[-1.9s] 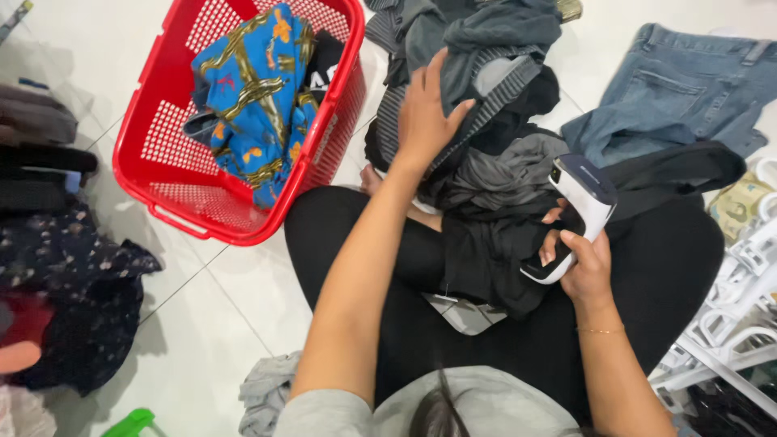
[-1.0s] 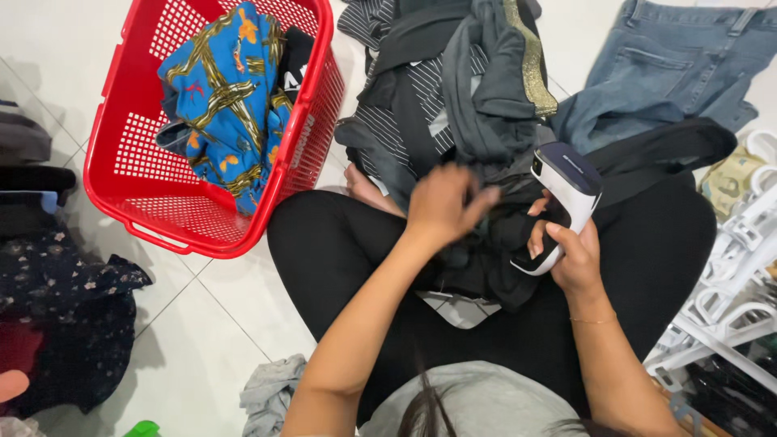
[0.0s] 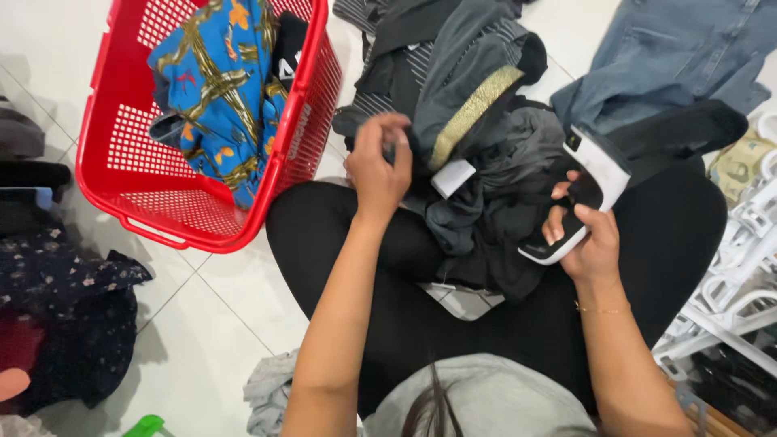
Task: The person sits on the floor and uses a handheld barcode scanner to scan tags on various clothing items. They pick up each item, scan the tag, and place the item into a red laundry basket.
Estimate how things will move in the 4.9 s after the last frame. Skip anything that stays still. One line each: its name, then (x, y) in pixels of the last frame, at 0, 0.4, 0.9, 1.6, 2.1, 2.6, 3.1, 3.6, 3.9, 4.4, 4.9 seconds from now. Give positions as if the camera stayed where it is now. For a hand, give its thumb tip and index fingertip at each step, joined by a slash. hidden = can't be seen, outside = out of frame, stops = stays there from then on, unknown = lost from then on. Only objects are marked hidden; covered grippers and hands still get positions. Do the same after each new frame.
white barcode scanner: (595, 182) (573, 186) (555, 195) (516, 204) (514, 212) (514, 217) (521, 216) (579, 191) (591, 187) (584, 188) (587, 194)
gray leggings with gold waistband: (452, 115) (457, 129) (464, 133) (447, 111) (451, 108) (452, 110) (454, 110) (423, 150) (414, 177) (417, 193) (419, 197)
left hand: (403, 136)/(407, 123) (457, 210)/(451, 168) (452, 167)/(452, 156) (441, 158)/(443, 139) (440, 159)/(440, 139) (435, 156)/(440, 136) (431, 156)/(432, 136) (343, 183)/(350, 160) (406, 192)/(360, 141) (448, 241)/(440, 180) (438, 225)/(440, 209)
right hand: (579, 212)/(569, 174) (554, 220)/(550, 183) (537, 230)/(533, 193) (498, 239)/(502, 220) (502, 248)/(508, 232) (501, 253)/(508, 243) (511, 251)/(519, 242) (559, 222)/(564, 196) (569, 212)/(570, 186) (562, 212)/(563, 187) (564, 215)/(565, 191)

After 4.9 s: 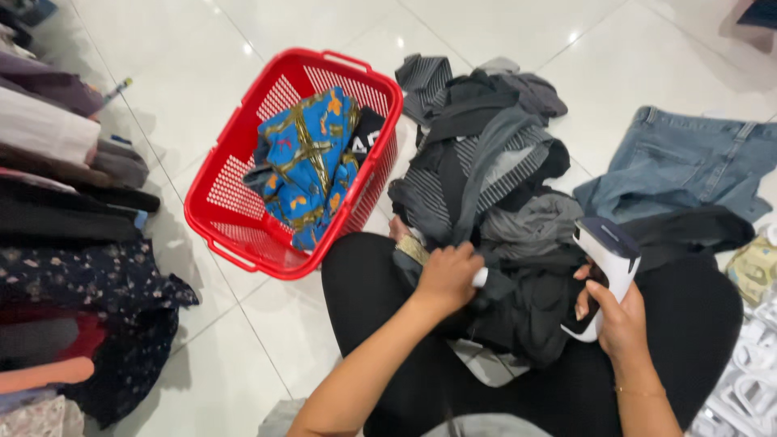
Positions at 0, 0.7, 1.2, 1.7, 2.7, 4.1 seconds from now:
white barcode scanner: (608, 267) (597, 263) (600, 261) (604, 262) (598, 265) (595, 281)
gray leggings with gold waistband: (455, 255) (317, 205) (313, 210) (307, 207) (261, 207) (300, 187)
left hand: (470, 283)/(474, 268) (313, 220)/(286, 202) (397, 226)/(394, 214) (389, 203)/(393, 202) (88, 192)/(61, 212) (320, 210)/(297, 185)

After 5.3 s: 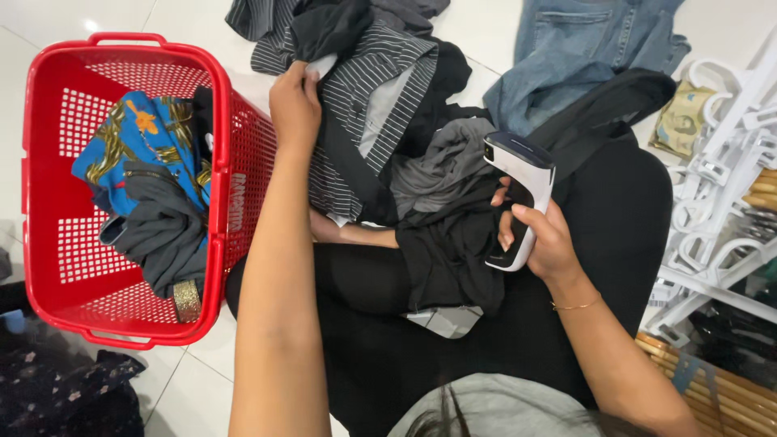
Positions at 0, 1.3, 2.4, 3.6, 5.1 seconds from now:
white barcode scanner: (522, 188) (518, 191) (410, 233) (422, 230) (462, 212)
black leggings: (330, 30) (304, 84) (293, 132) (300, 134) (105, 179)
left hand: (310, 73)/(309, 83) (307, 133)/(308, 129) (347, 207)/(337, 175) (347, 207)/(331, 170) (52, 185)/outside
right hand: (515, 208)/(502, 183) (510, 213)/(499, 184) (412, 272)/(419, 244) (427, 271)/(431, 239) (464, 243)/(464, 234)

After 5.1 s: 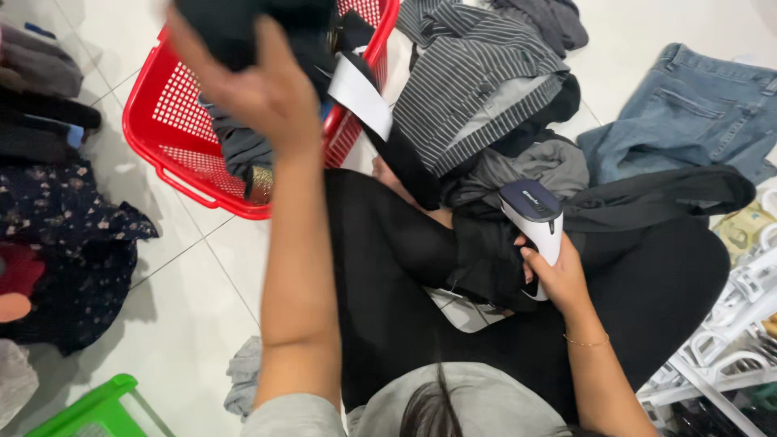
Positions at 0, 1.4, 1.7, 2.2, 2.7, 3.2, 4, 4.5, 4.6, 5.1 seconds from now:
white barcode scanner: (535, 222) (536, 224) (539, 223) (545, 225) (551, 216) (553, 215) (557, 216) (555, 220) (552, 220) (485, 219)
black leggings: (279, 42) (243, 90) (227, 90) (221, 79) stops
left hand: (257, 21)/(174, 13) (179, 40)/(165, 51) (207, 89)/(192, 91) (278, 71)/(267, 52) (473, 162)/(469, 96) (421, 175)/(391, 164) (420, 167)/(419, 149) (453, 152)/(459, 141) (457, 139)/(460, 135) (457, 150)/(463, 137)
right hand: (525, 250)/(527, 242) (523, 244)/(528, 238) (528, 243)/(525, 234) (532, 241)/(530, 230) (537, 234)/(537, 221) (540, 232)/(537, 219) (542, 234)/(540, 215) (540, 238)/(538, 225) (535, 239)/(536, 225) (479, 258)/(497, 222)

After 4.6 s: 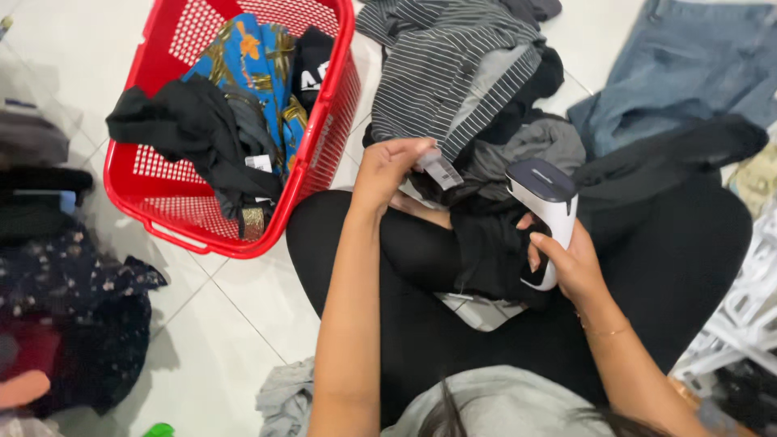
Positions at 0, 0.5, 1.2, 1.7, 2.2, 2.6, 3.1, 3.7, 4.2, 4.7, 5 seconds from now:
white barcode scanner: (545, 208) (475, 219) (481, 214) (493, 215) (503, 215) (551, 206) (559, 195) (547, 197) (550, 199) (558, 204) (556, 202)
gray striped garment: (447, 79) (445, 77) (446, 79) (447, 82) (449, 85) (465, 46) (456, 51) (454, 66) (459, 103) (458, 122) (456, 117)
purplish-gray garment: (534, 8) (534, 8) (534, 8) (534, 8) (534, 8) (534, 8) (534, 8) (534, 8) (480, 2) (475, 15) (472, 26)
left hand: (430, 143)/(434, 138) (434, 153)/(439, 138) (424, 156)/(437, 139) (420, 157)/(432, 140) (404, 143)/(408, 129) (445, 20)/outside (445, 13)/(372, 1) (418, 57)/(404, 43) (433, 151)/(432, 136) (421, 216)/(425, 153) (429, 138)/(431, 125)
right hand: (531, 230)/(530, 215) (475, 260)/(487, 220) (487, 257)/(495, 216) (497, 258)/(507, 219) (506, 256)/(516, 221) (544, 240)/(544, 226) (545, 223)/(540, 220) (537, 222)/(529, 217) (535, 220)/(533, 211) (541, 218)/(545, 208) (541, 218)/(541, 210)

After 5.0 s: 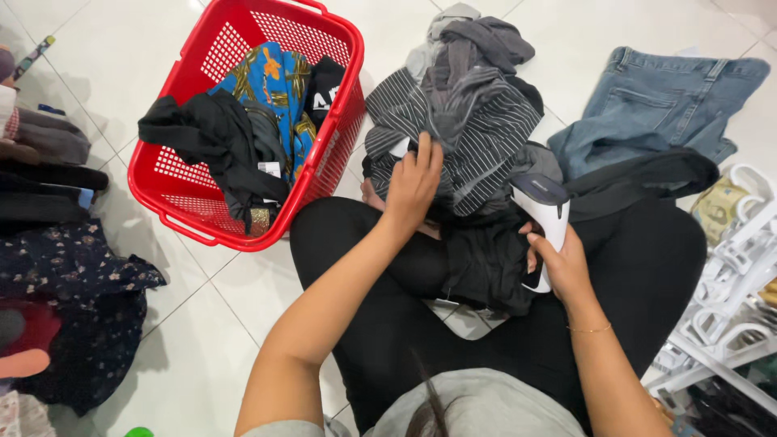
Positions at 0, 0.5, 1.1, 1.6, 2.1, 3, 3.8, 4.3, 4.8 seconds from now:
white barcode scanner: (543, 217) (542, 216) (544, 217) (540, 216) (541, 219) (542, 218) (539, 215) (537, 216) (502, 220)
gray striped garment: (455, 140) (455, 133) (451, 136) (234, 98) (242, 117) stops
black garment with white tag: (526, 95) (526, 95) (526, 95) (526, 95) (526, 95) (526, 95) (526, 95) (486, 108) (470, 115)
left hand: (431, 155)/(432, 144) (421, 164)/(455, 137) (415, 172)/(403, 137) (8, 63)/outside (290, 162)/(275, 130) (185, 114)/(144, 69) (441, 120)/(427, 118) (412, 100)/(410, 102) (424, 166)/(423, 131)
right hand: (529, 232)/(529, 225) (528, 235)/(530, 227) (530, 232)/(531, 225) (527, 235)/(527, 224) (528, 237)/(527, 227) (528, 230)/(530, 222) (529, 235)/(529, 225) (529, 239)/(527, 233) (492, 248)/(497, 236)

